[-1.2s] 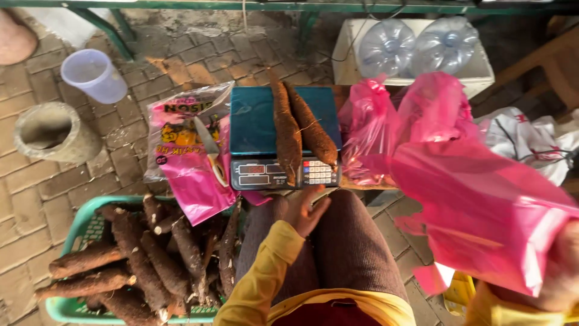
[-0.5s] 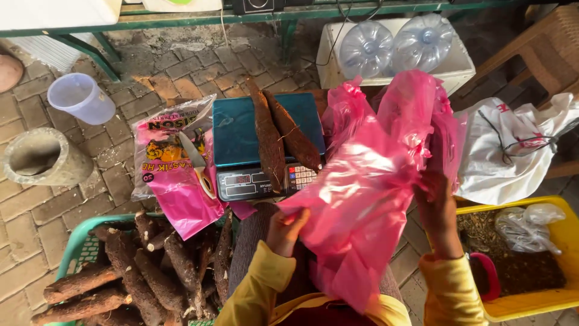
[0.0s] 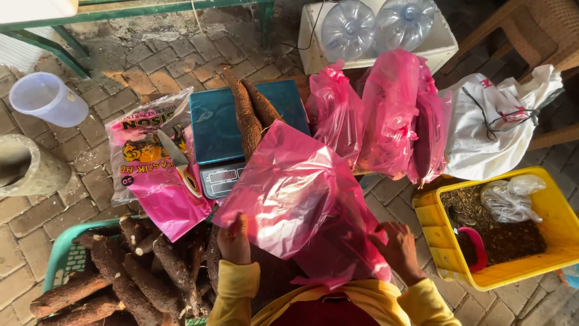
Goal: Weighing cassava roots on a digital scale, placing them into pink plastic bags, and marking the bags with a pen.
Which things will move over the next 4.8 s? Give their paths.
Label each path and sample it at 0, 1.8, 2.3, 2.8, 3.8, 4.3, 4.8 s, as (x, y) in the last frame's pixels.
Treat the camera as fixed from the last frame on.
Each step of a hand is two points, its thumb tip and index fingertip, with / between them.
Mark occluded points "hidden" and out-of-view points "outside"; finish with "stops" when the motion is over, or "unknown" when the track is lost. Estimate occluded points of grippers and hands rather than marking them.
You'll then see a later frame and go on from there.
pink plastic bag: (303, 204) (297, 192) hidden hidden (356, 264) (350, 260) (343, 260)
white marker pen: hidden hidden hidden (333, 110) (449, 202) (412, 227) (393, 211)
left hand: (241, 218)/(240, 214) (279, 236)/(283, 234) unknown
right hand: (372, 236)/(380, 228) (300, 106)/(296, 106) (311, 105)/(309, 106) (328, 112)/(326, 119) (436, 210)/(440, 208) (388, 240)/(385, 244) (382, 217)/(378, 213)

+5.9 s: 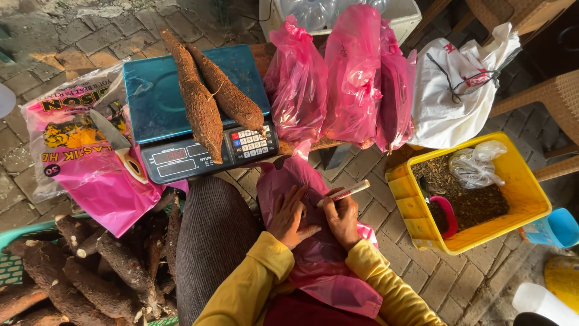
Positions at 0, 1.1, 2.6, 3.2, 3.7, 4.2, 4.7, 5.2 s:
pink plastic bag: (309, 231) (311, 231) (317, 214) (314, 226) (333, 234) (360, 184) (353, 181) (345, 178)
white marker pen: (346, 192) (353, 192) (348, 207) (331, 172) (322, 203) (383, 200) (381, 189) (330, 211)
left hand: (318, 228)/(301, 214) (317, 228)/(300, 215) (318, 228)/(316, 211) (302, 213)/(288, 192) (260, 165)/(256, 152) (282, 182)/(296, 205) (311, 203)/(324, 206) (322, 214)/(320, 206)
right hand: (326, 197)/(326, 195) (335, 195)/(334, 195) (327, 216)/(329, 217) (329, 193)/(330, 192) (337, 205)/(326, 200) (396, 198)/(388, 192) (393, 178)/(387, 173) (324, 229)/(325, 210)

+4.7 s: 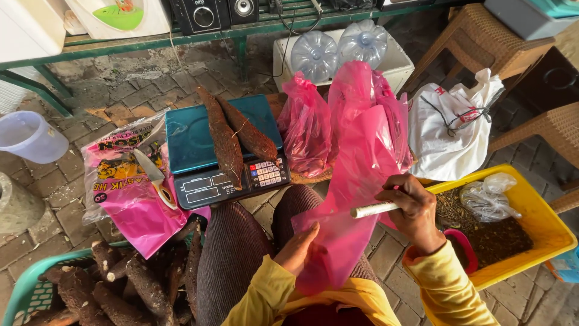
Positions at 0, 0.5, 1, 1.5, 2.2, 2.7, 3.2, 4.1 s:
pink plastic bag: (353, 204) (345, 201) (340, 229) (329, 234) (335, 252) (334, 223) (306, 230) (305, 229)
white marker pen: (376, 209) (332, 230) (434, 190) (376, 199) (362, 206) (347, 284) (379, 206) (336, 222)
left hand: (316, 227)/(329, 230) (326, 236)/(324, 229) (279, 242)/(265, 234) (337, 258)/(317, 217) (309, 245)/(313, 235) (309, 234)/(311, 227) (254, 236)/(261, 234) (265, 256)/(263, 246)
right hand: (387, 199)/(380, 194) (327, 248)/(327, 230) (407, 201)/(404, 201) (361, 224)/(354, 218) (371, 225)/(373, 207) (330, 266)/(333, 256) (376, 210)/(376, 203) (349, 219)/(350, 215)

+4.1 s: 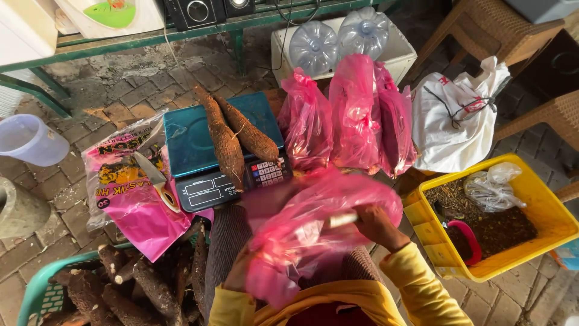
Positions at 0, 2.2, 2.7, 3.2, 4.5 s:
pink plastic bag: (312, 226) hidden hidden (298, 233) (264, 239)
white marker pen: (344, 219) (258, 103) (245, 88) hidden hidden
shorter cassava root: (251, 134) (251, 134) (245, 134) (282, 118) (272, 244)
right hand: (356, 216)/(358, 212) (280, 111)/(281, 102) (243, 150)/(251, 135) (293, 143)/(288, 123) (310, 240)/(285, 226)

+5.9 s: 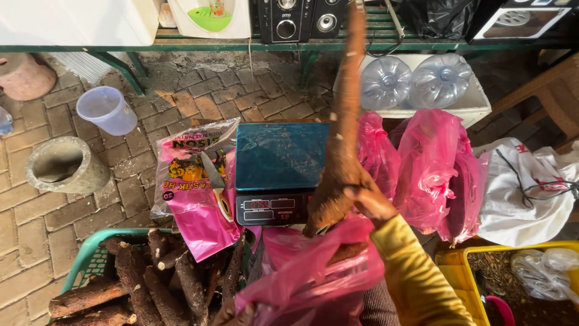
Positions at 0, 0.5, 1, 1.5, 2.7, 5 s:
pink plastic bag: (308, 276) (289, 261) (273, 237) (271, 238) (269, 240) outside
longer cassava root: (342, 145) (286, 269) (287, 235) (304, 206) (306, 212) hidden
left hand: outside (231, 270)/(244, 280) (219, 240)/(227, 220) (207, 231)/(214, 214) (183, 238)/(191, 223) unknown
right hand: (345, 189)/(335, 159) (327, 258)/(302, 227) (337, 225)/(308, 205) (362, 212)/(336, 188) (338, 219)/(352, 207) outside

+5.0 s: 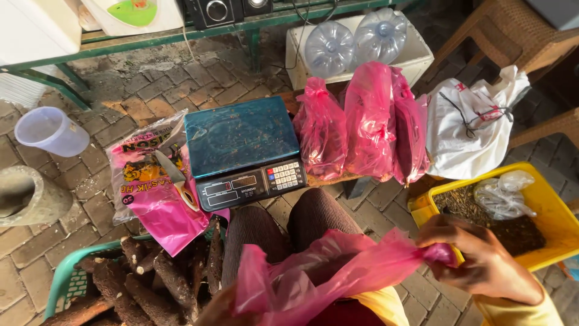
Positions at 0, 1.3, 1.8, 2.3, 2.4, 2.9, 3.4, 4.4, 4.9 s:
pink plastic bag: (326, 276) (299, 253) (288, 250) (287, 253) (285, 253) (280, 251) (275, 251) stops
right hand: (430, 264)/(421, 236) (314, 227)/(302, 215) (304, 225)/(300, 233) (295, 240)/(300, 229) (297, 243)/(303, 234) (310, 254)/(311, 256) (310, 255)/(300, 244) (315, 252)/(310, 254) (313, 261)/(315, 249)

